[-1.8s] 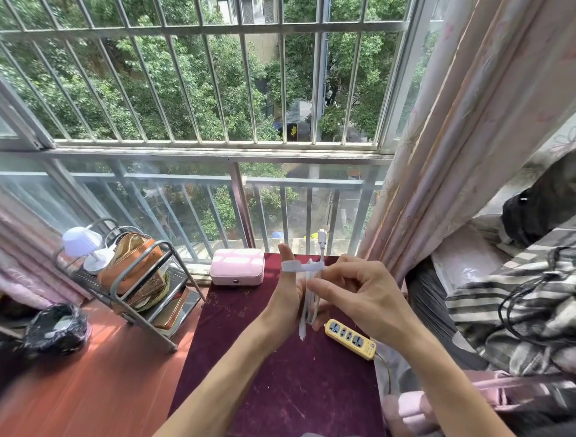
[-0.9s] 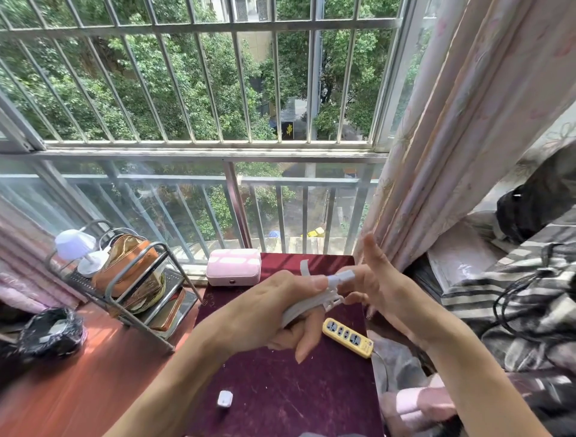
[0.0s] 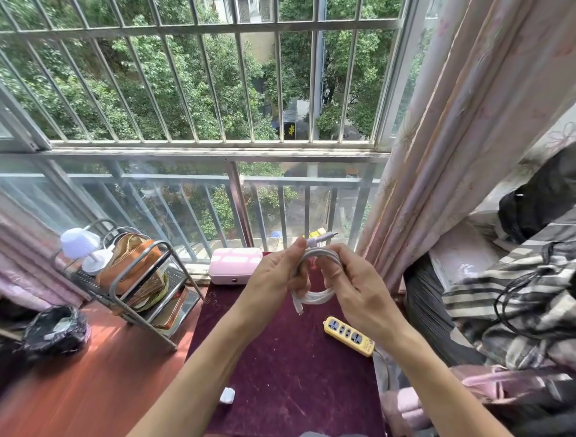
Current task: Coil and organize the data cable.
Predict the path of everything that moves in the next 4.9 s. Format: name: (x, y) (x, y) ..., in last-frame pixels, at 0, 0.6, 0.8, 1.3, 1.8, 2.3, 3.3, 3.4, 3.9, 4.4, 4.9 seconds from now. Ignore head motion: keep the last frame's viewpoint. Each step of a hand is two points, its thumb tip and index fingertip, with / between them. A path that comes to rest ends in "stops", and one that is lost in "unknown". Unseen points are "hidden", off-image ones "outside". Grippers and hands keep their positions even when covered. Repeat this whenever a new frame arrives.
white data cable: (315, 275) (322, 294) (319, 294) (316, 284) (321, 284) (327, 284) (329, 306) (330, 307) (320, 289) (321, 295) (308, 274)
left hand: (304, 239)/(307, 277) (319, 259)/(327, 291) (313, 258)/(311, 298) (313, 245)/(330, 266) (319, 246)/(310, 279) (328, 253)/(335, 286) (324, 279)/(306, 305) (324, 280)/(307, 305) (308, 259)/(302, 288) (316, 265)/(315, 282) (310, 282)/(319, 303)
right hand: (319, 259)/(309, 265) (320, 247)/(309, 263) (319, 251)/(314, 251) (312, 288)/(307, 279) (321, 275)/(326, 260) (323, 271)/(314, 257) (329, 256)/(327, 252) (335, 252)/(331, 249) (321, 280)/(322, 274) (324, 279)/(325, 272) (333, 273)/(325, 277)

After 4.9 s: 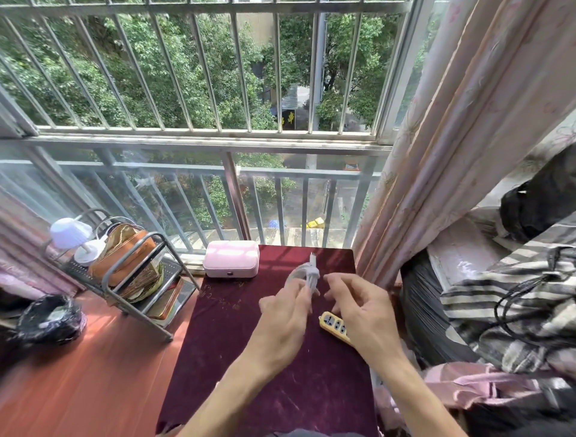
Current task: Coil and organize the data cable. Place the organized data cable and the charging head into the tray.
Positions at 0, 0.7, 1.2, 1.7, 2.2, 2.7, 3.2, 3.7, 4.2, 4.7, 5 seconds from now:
white data cable: (303, 278) (324, 373) (315, 408) (321, 384) (289, 379) outside outside outside outside outside outside
white charging head: hidden (225, 368) (223, 385) (237, 374) outside outside outside outside outside outside outside
left hand: (305, 287)/(314, 308) (285, 394)/(289, 391) (235, 391)/(213, 390) (247, 376)/(241, 377) outside outside outside outside outside outside outside
right hand: (330, 278)/(321, 281) (338, 375)/(333, 386) (325, 412)/(322, 418) (332, 387)/(328, 396) (302, 378)/(300, 387) (174, 428)/outside outside outside outside outside outside

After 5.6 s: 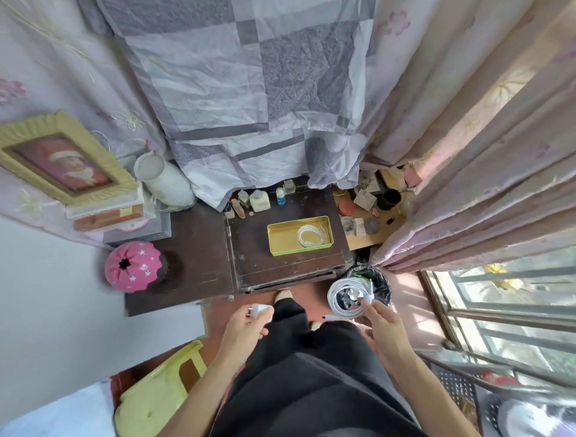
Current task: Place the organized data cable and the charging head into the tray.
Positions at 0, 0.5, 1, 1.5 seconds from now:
white data cable: (349, 297) (326, 239) (310, 232) (310, 233)
white charging head: (261, 312) (266, 249) (277, 238) (277, 236)
left hand: (269, 309)/(261, 311) (274, 249)/(269, 250) (283, 234)/(276, 238) (284, 234)/(279, 238)
right hand: (361, 303)/(356, 317) (334, 243)/(335, 248) (320, 238)/(317, 241) (317, 237)/(322, 244)

